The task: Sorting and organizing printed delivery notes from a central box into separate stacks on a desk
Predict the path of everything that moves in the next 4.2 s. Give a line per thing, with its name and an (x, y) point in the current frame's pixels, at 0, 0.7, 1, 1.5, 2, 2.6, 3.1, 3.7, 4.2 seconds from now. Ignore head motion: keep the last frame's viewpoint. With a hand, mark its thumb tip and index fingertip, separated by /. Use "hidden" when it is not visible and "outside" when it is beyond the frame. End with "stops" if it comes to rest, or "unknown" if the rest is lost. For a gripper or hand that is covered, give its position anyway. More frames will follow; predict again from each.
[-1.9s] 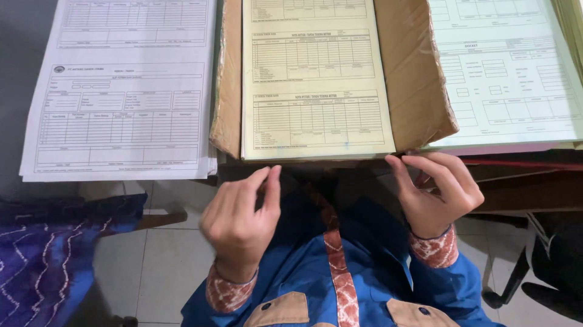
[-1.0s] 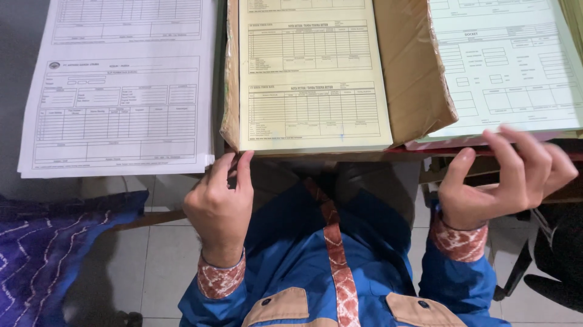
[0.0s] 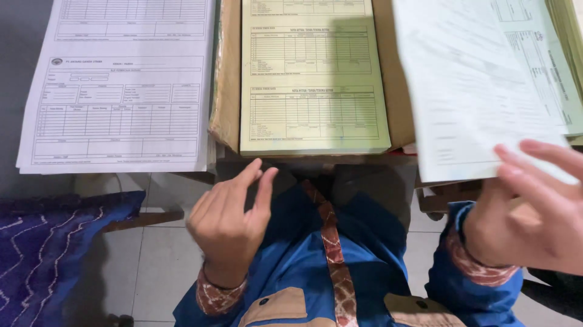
light green docket form sheet: (478, 73) (316, 65) (314, 55) (307, 55) (288, 74) (288, 74) (288, 74) (288, 74) hidden
white two-part form sheet with logo: (123, 53) (123, 53) (123, 53) (123, 53) (123, 53) (192, 88) (304, 77) (298, 70) (300, 55)
left hand: (273, 168)/(256, 162) (256, 166)/(259, 154) (263, 170)/(232, 165) (259, 164)/(236, 161) (187, 187)/(161, 145) (248, 168)/(234, 170) (336, 177)/(343, 165) (315, 172)/(308, 155) (253, 171)/(223, 166)
right hand: (508, 160)/(503, 169) (363, 172)/(372, 178) (388, 153)/(412, 158) (387, 149)/(403, 157) (397, 157)/(401, 169) (392, 156)/(396, 172) (390, 184)/(417, 168) (367, 170)/(382, 164) (363, 156)/(386, 158)

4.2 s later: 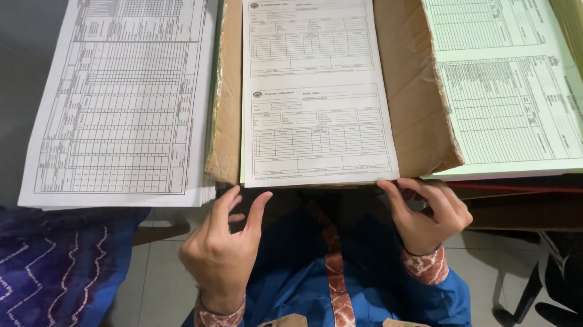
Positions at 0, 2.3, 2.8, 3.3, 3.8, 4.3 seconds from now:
yellow table form sheet: hidden hidden outside (434, 133) (324, 126) (316, 83)
left hand: (267, 198)/(237, 194) (256, 190)/(247, 191) (259, 190)/(246, 190) (322, 209)/(340, 214) (266, 226)/(272, 199) (277, 187)/(279, 181)

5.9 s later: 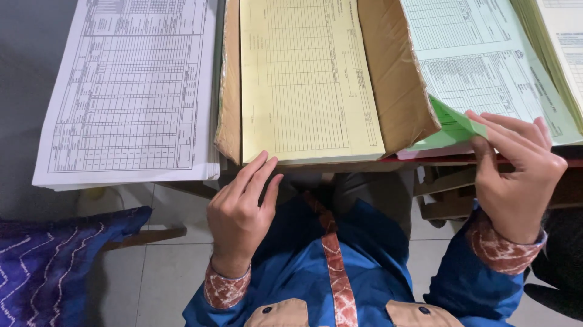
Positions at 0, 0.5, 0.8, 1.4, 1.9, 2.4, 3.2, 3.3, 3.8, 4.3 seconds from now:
light green two-table form sheet: (478, 55) (490, 56) (494, 63) (365, 86) (302, 92) (303, 84) (301, 72) (302, 73) (298, 71) (300, 58)
left hand: (278, 174)/(274, 161) (277, 174)/(273, 160) (277, 175)/(273, 160) (301, 191)/(302, 186) (265, 192)/(253, 176) (266, 186)/(230, 167) (260, 175)/(229, 171) (256, 173)/(229, 171) (257, 175)/(230, 170) (163, 197)/(141, 161)
right hand: (474, 133)/(464, 121) (546, 107)/(540, 110) (557, 110)/(559, 111) (338, 201)/(321, 189) (338, 186)/(354, 178) (362, 175)/(390, 160) (369, 161)/(396, 159) (368, 160)/(395, 159) (368, 157)/(390, 162) (385, 163)/(391, 174)

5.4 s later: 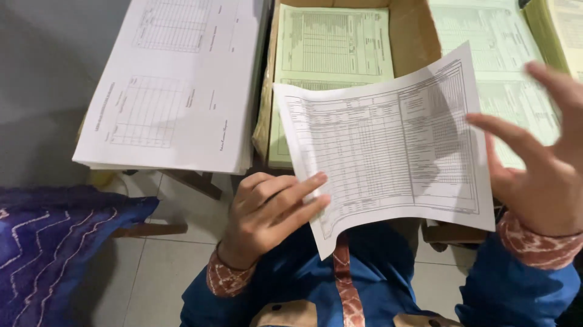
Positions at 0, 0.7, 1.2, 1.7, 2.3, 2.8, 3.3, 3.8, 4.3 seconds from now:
white sheet with dense table: (387, 150) (424, 184) (401, 184) (437, 184) (351, 156) (346, 103) (355, 92) (343, 83) (352, 77)
left hand: (321, 198)/(324, 195) (296, 172)/(312, 115) (324, 195)/(282, 173) (357, 209)/(347, 174) (356, 278)/(347, 196) (313, 166)/(322, 156) (302, 162)/(279, 155) (295, 167)/(270, 157) (291, 159)/(276, 160)

